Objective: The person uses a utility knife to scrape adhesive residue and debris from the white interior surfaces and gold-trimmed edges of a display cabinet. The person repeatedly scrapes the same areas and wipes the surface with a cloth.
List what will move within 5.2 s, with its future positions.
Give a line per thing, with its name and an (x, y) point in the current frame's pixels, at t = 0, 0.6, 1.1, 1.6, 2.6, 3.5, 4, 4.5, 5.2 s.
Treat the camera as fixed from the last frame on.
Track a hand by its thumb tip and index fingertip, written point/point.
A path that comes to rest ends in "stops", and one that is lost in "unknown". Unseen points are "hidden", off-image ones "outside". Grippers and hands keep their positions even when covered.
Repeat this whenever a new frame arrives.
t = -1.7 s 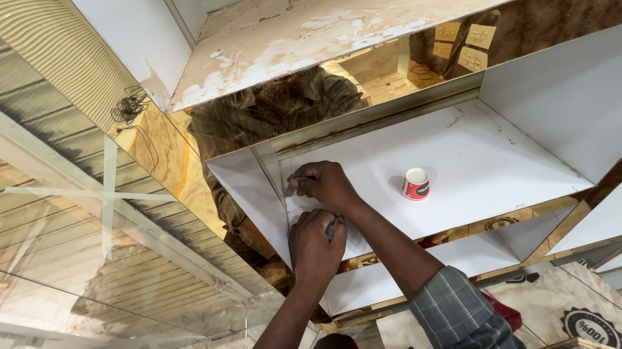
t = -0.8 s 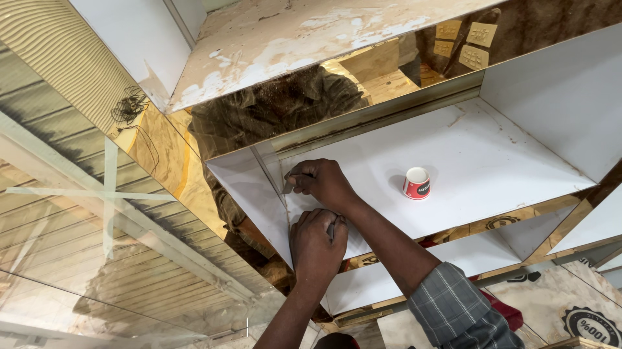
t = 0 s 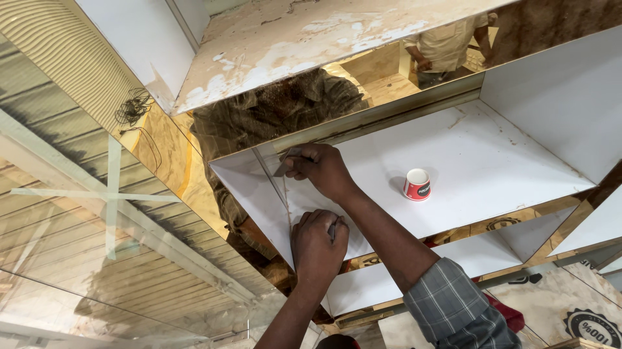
metal utility knife blade: (285, 168) (322, 199) (341, 225) (333, 221) (330, 219) (331, 221) (324, 221) (317, 219) (315, 220)
left hand: (340, 223)/(337, 229) (321, 209)/(326, 218) (335, 239)/(335, 241) (328, 234)/(330, 236) (325, 233)/(331, 235) (328, 235)/(333, 235) (321, 233)/(330, 234) (315, 233)/(325, 233) (314, 233)/(325, 233)
right hand: (290, 162)/(288, 159) (333, 181)/(325, 185) (291, 200)/(290, 198) (286, 193)/(285, 194) (283, 192)/(281, 189) (280, 186)/(281, 187) (280, 163)/(276, 160) (265, 151)/(263, 158) (264, 147)/(264, 136)

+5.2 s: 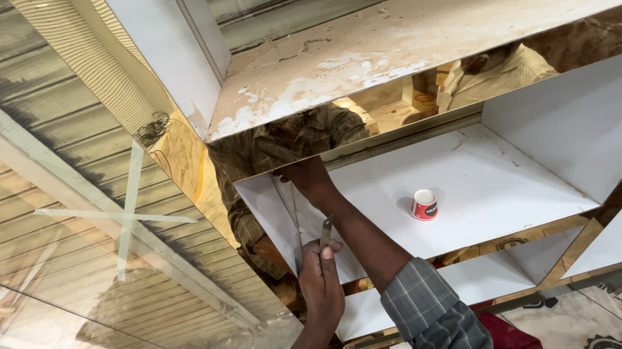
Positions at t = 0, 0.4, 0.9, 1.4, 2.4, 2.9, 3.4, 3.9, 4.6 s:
metal utility knife blade: (326, 236) (326, 236) (327, 237) (328, 233) hidden hidden hidden hidden (318, 226)
left hand: (325, 247)/(335, 248) (325, 248)/(335, 249) (326, 248)/(335, 249) (327, 246)/(338, 248) (350, 249)/(343, 230) (352, 251)/(344, 237) (351, 251)/(345, 235) (351, 246)/(345, 234) (326, 227)/(329, 230)
right hand: (277, 165)/(277, 155) (273, 165)/(275, 139) (274, 156)/(262, 140) (312, 145)/(304, 163) (286, 158)/(283, 139) (280, 156)/(271, 137) (280, 158)/(276, 139) (281, 165)/(279, 144) (315, 223)/(313, 221)

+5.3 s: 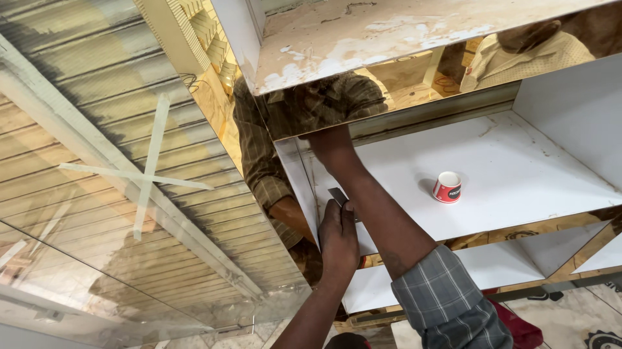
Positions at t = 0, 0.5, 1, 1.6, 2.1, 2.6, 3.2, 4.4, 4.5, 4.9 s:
metal utility knife blade: (341, 200) (339, 201) (340, 194) (338, 194) (351, 194) (313, 168) (299, 159) (301, 171) (303, 171) (314, 163)
left hand: (347, 203)/(352, 208) (345, 203)/(351, 210) (345, 202)/(350, 209) (345, 202)/(350, 205) (347, 205)/(352, 204) (353, 214)/(358, 200) stops
right hand: (304, 111)/(309, 91) (322, 155)/(331, 159) (353, 183)/(356, 184) (351, 182)/(353, 192) (353, 181)/(350, 184) (307, 139)/(308, 157) (302, 135)/(304, 150) (300, 147)/(304, 165) (300, 148)/(304, 161) (310, 147)/(315, 160)

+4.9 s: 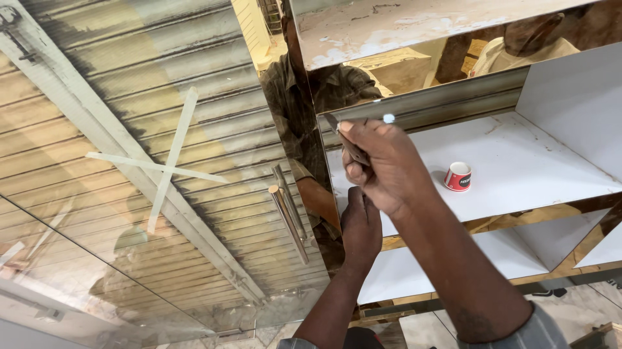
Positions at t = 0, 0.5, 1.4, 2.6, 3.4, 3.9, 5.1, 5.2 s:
metal utility knife blade: (346, 139) (329, 157) (342, 157) (327, 157) (309, 146) (306, 142) (299, 129) (297, 130)
left hand: (371, 201)/(367, 197) (356, 204)/(369, 194) (392, 228)/(383, 209) (314, 168)/(311, 178) (299, 126)/(300, 148) (297, 125)/(295, 148) (291, 113)/(295, 124) (287, 114)/(293, 123)
right hand: (344, 125)/(347, 137) (334, 139)/(336, 154) (345, 131)/(334, 136) (339, 162)/(331, 168) (325, 120)/(330, 121) (327, 120)/(327, 124) (306, 100)/(304, 98) (306, 101)/(305, 100)

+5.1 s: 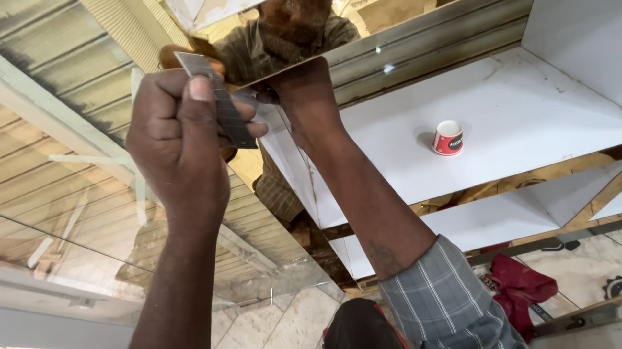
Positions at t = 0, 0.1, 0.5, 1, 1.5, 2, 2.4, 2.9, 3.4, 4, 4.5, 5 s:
metal utility knife blade: (218, 101) (216, 103) (223, 105) (221, 104) (230, 102) (229, 100) (228, 102) (214, 143) (240, 128) (361, 217) (387, 193) (396, 177)
left hand: (195, 79)/(215, 95) (191, 82)/(213, 93) (199, 85)/(218, 90) (197, 84)/(216, 95) (205, 80)/(222, 86) (204, 79)/(219, 84) (207, 88)/(220, 99) (218, 128)/(236, 140) (225, 112)/(250, 126) (361, 203)/(363, 213) (384, 180)/(392, 186) (392, 163)/(399, 168)
right hand: (255, 57)/(253, 55) (257, 59)/(259, 57) (267, 36)/(260, 47) (263, 43)/(258, 51) (269, 30)/(260, 44) (270, 47)/(264, 55) (268, 56)/(267, 53) (260, 78)/(254, 82) (396, 188)/(388, 171) (547, 118)/(582, 145) (547, 115)/(575, 111) (544, 61)/(530, 56)

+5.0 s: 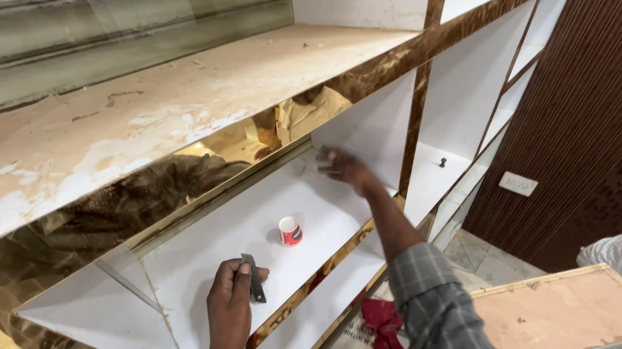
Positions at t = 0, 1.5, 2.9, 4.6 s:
metal utility knife blade: (253, 277) outside outside hidden
left hand: (244, 265)/(253, 266) outside outside outside
right hand: (331, 154)/(323, 150) outside outside unknown

